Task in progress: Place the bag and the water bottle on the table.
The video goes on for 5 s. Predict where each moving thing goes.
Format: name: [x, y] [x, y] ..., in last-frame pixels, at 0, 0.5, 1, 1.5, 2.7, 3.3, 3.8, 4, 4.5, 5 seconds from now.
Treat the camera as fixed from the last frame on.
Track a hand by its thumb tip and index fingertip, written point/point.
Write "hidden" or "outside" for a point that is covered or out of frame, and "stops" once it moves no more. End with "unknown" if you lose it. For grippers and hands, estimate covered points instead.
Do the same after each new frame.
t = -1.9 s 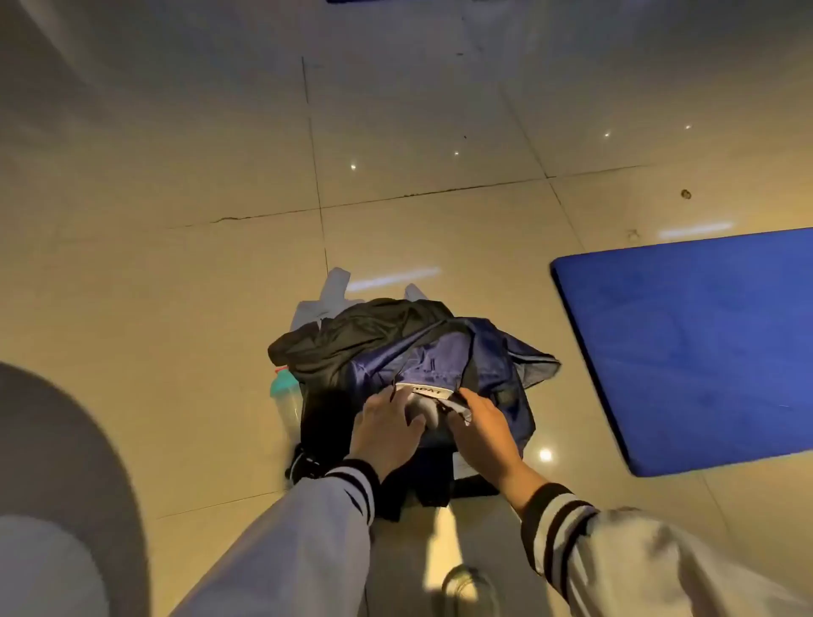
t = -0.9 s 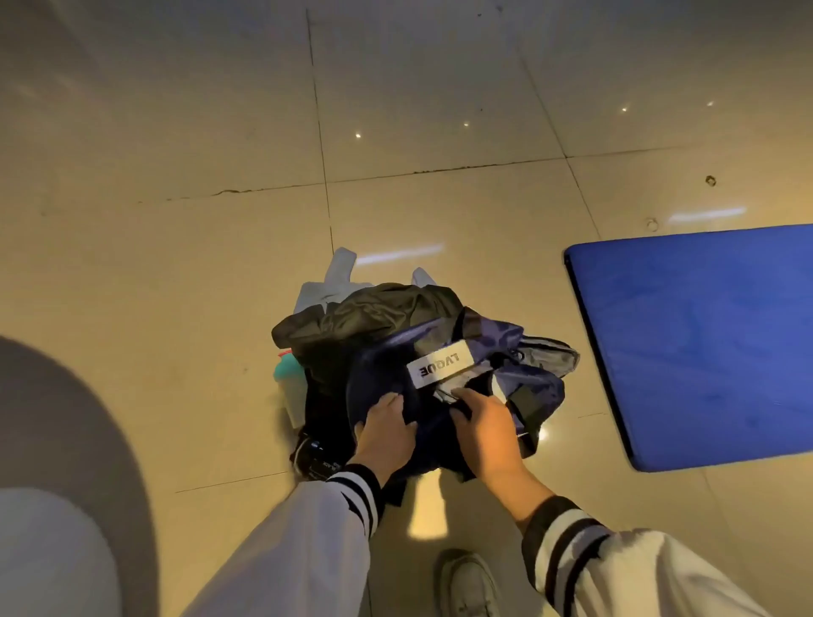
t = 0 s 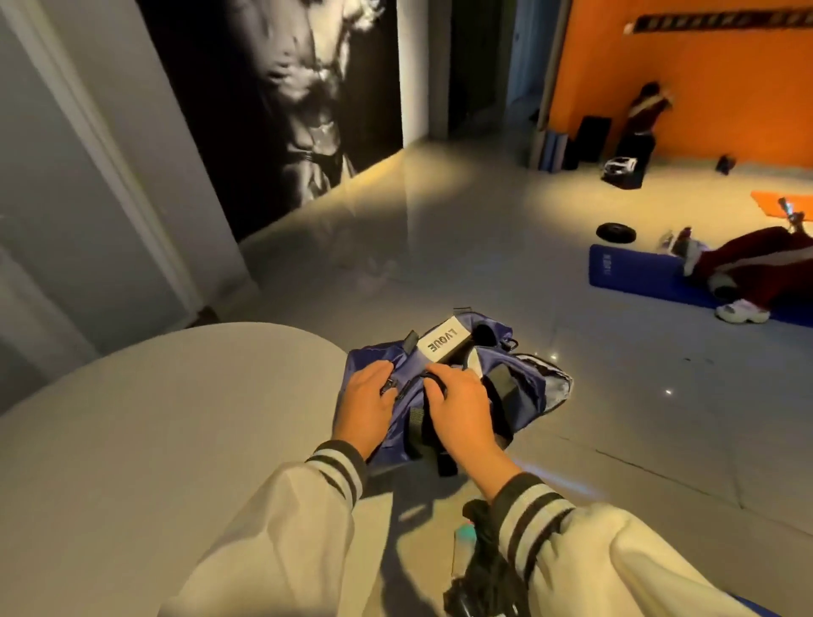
navy duffel bag: [445, 388] [245, 467] [255, 507] [228, 530] hidden hidden hidden hidden [130, 543] [130, 543]
clear shaker bottle with teal lid: [464, 546] [464, 546] [464, 546] [464, 546] [464, 546] [464, 546] [470, 553] [470, 550] [455, 435] [296, 353]
black shaker bottle: [474, 604] [474, 604] [474, 604] [474, 604] [474, 604] [474, 604] [483, 595] [498, 598] [499, 449] [332, 360]
left hand: [389, 387]/[392, 369] [78, 535]/[102, 514] [162, 577]/[158, 560] [67, 616]/[56, 582] [484, 564]/[485, 551] [465, 577]/[458, 560] [483, 575]/[466, 571] [489, 565]/[463, 570] [474, 458]/[442, 451] [321, 378]/[291, 372]
right hand: [429, 377]/[430, 362] [142, 510]/[139, 508] [190, 558]/[211, 508] [92, 588]/[106, 557] [511, 572]/[511, 562] outside/[478, 591] outside/[487, 597] outside/[508, 610] [478, 464]/[502, 452] [324, 391]/[347, 351]

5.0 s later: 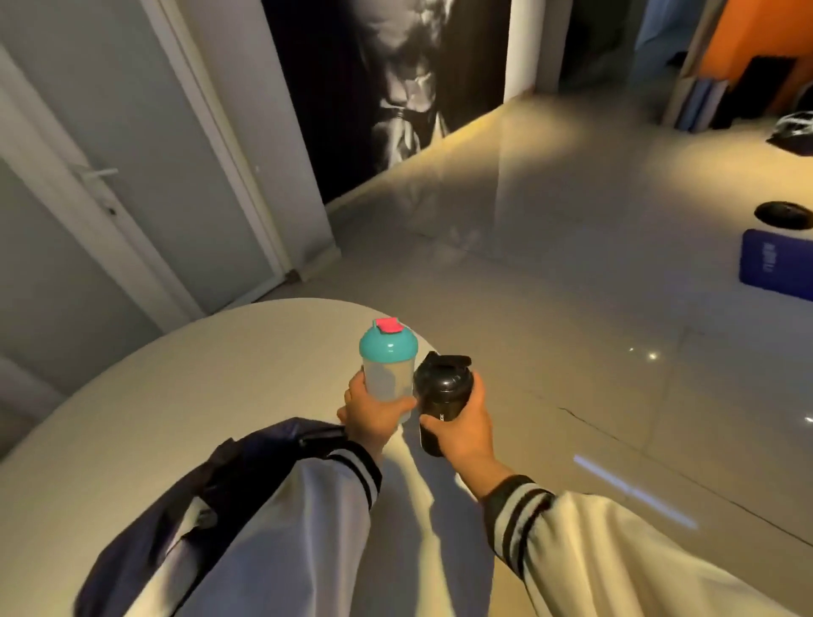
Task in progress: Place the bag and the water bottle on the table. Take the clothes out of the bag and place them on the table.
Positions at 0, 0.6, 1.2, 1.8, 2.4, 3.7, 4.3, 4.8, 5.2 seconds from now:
clear shaker bottle with teal lid: [389, 364] [249, 351] [243, 368] stops
black shaker bottle: [442, 397] [297, 355] [289, 352] stops
black garment with white-striped cuffs: outside outside outside outside outside outside [670, 497] [407, 402] [361, 457]
left hand: [417, 400]/[379, 381] [274, 375]/[254, 362] [266, 382]/[240, 379] [411, 403]/[412, 386] [659, 589]/[648, 572] outside [657, 514]/[652, 492] [398, 399]/[388, 382] [330, 468]/[324, 451]
right hand: [421, 422]/[455, 373] [288, 377]/[299, 337] [280, 373]/[303, 342] [422, 412]/[428, 402] outside outside [659, 504]/[688, 477] [404, 395]/[428, 361] [334, 463]/[361, 435]

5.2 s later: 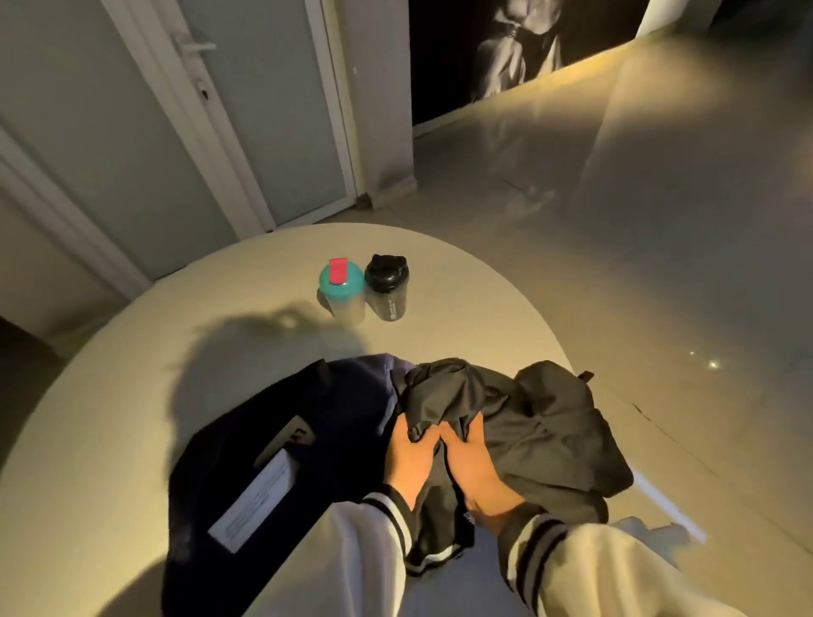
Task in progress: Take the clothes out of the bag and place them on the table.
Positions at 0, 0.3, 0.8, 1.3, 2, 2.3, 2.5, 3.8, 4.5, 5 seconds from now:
black garment with white-striped cuffs: [476, 426] [405, 410] [433, 404] [449, 423] [441, 437] [416, 441] [410, 440] hidden hidden hidden
black shorts with white stripes: [652, 566] [652, 566] [652, 566] [652, 566] [652, 566] [652, 566] [652, 566] [652, 566] outside outside
light blue shirt: [735, 588] [735, 588] [735, 588] [735, 588] [735, 588] [735, 588] [735, 588] [735, 588] [697, 601] outside
left hand: [436, 427]/[431, 407] [341, 404]/[335, 392] [394, 415]/[359, 383] [418, 448]/[414, 418] [480, 469]/[479, 445] [462, 443]/[455, 428] [468, 428]/[465, 404] outside/[646, 606] outside/[656, 608] outside
right hand: [442, 423]/[469, 399] [345, 404]/[372, 380] [410, 411]/[431, 399] [439, 466]/[446, 458] [498, 474]/[507, 446] [468, 452]/[459, 455] [477, 423]/[468, 422] outside outside outside

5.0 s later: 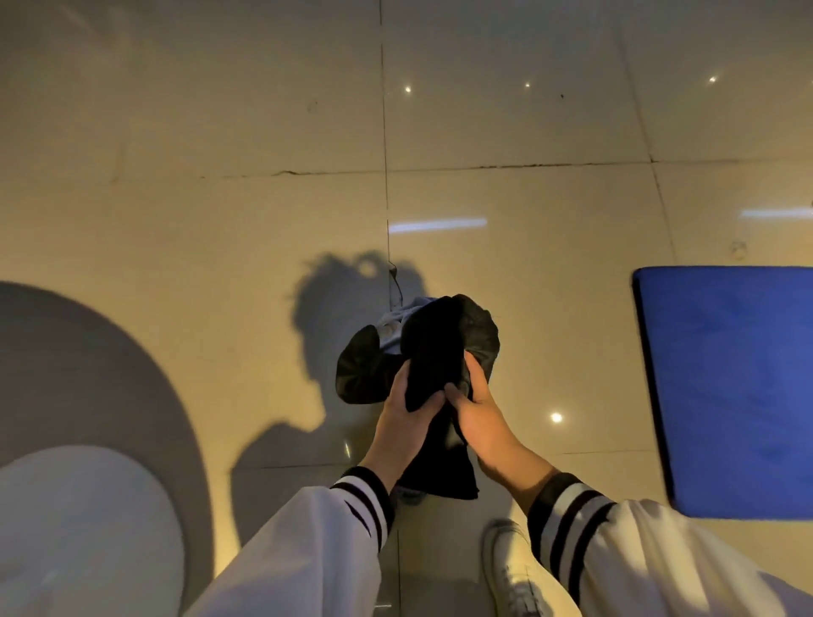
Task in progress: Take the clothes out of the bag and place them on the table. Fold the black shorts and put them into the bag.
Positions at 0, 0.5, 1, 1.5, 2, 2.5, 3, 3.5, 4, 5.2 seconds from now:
black shorts with white stripes: [432, 375] outside hidden outside outside hidden outside outside outside outside

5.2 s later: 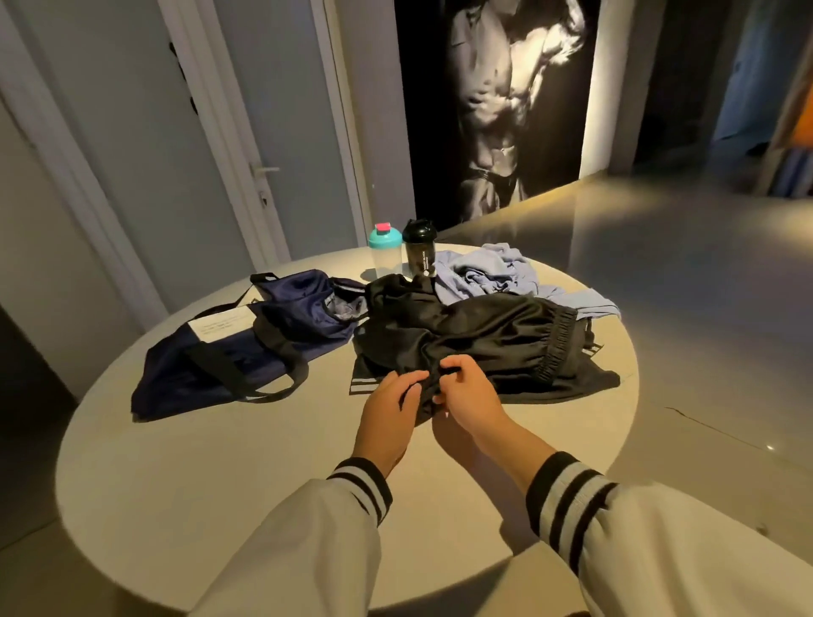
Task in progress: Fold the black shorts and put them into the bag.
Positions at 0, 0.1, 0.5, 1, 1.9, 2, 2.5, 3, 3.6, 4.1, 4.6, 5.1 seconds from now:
black shorts with white stripes: [483, 343] [477, 345] [472, 356] [430, 379] [387, 393] [387, 397] [382, 414] [386, 422] [389, 442] [364, 437] [332, 406] [328, 400]
left hand: [415, 382]/[427, 372] [421, 391]/[436, 382] [473, 412]/[449, 373] [352, 403]/[353, 407] [364, 424]/[361, 417] [357, 436]/[352, 415] [385, 477]/[377, 419] [319, 451]/[304, 442] [287, 467]/[254, 436] [294, 399]/[300, 380] [249, 352]/[246, 347] [273, 351]/[261, 353]
right hand: [447, 377]/[443, 364] [472, 366]/[484, 337] [481, 394]/[472, 386] [446, 417]/[453, 381] [411, 423]/[407, 397] [409, 432]/[403, 408] [402, 460]/[393, 431] [403, 449]/[405, 409] [358, 414]/[360, 401] [344, 396]/[340, 422] [329, 390]/[326, 399] [343, 345]/[345, 351]

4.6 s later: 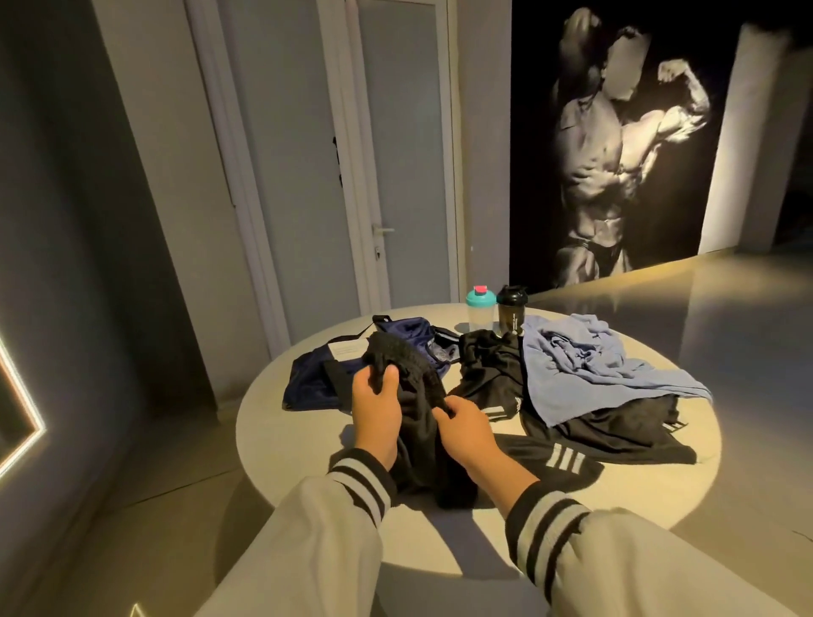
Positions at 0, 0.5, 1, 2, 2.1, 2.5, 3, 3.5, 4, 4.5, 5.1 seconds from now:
black shorts with white stripes: [426, 426] [424, 422] [478, 447] [478, 475] [478, 476] [475, 494] [437, 531] [490, 590] [484, 542] [495, 601] [492, 550]
left hand: [389, 367]/[385, 364] [404, 369]/[395, 370] [479, 425]/[487, 405] [518, 536]/[532, 517] [527, 553]/[536, 517] [461, 480]/[464, 465] [476, 504]/[448, 429] [515, 440]/[505, 421] [511, 462]/[479, 404] [508, 465]/[502, 473] [446, 423]/[444, 412]
right hand: [434, 405]/[431, 412] [450, 373]/[451, 378] [524, 400]/[504, 385] [574, 494]/[597, 454] [569, 497]/[586, 460] [556, 500]/[552, 467] [489, 451]/[485, 449] [507, 445]/[509, 422] [537, 410]/[548, 404] [511, 496]/[494, 510] [535, 453]/[544, 446]

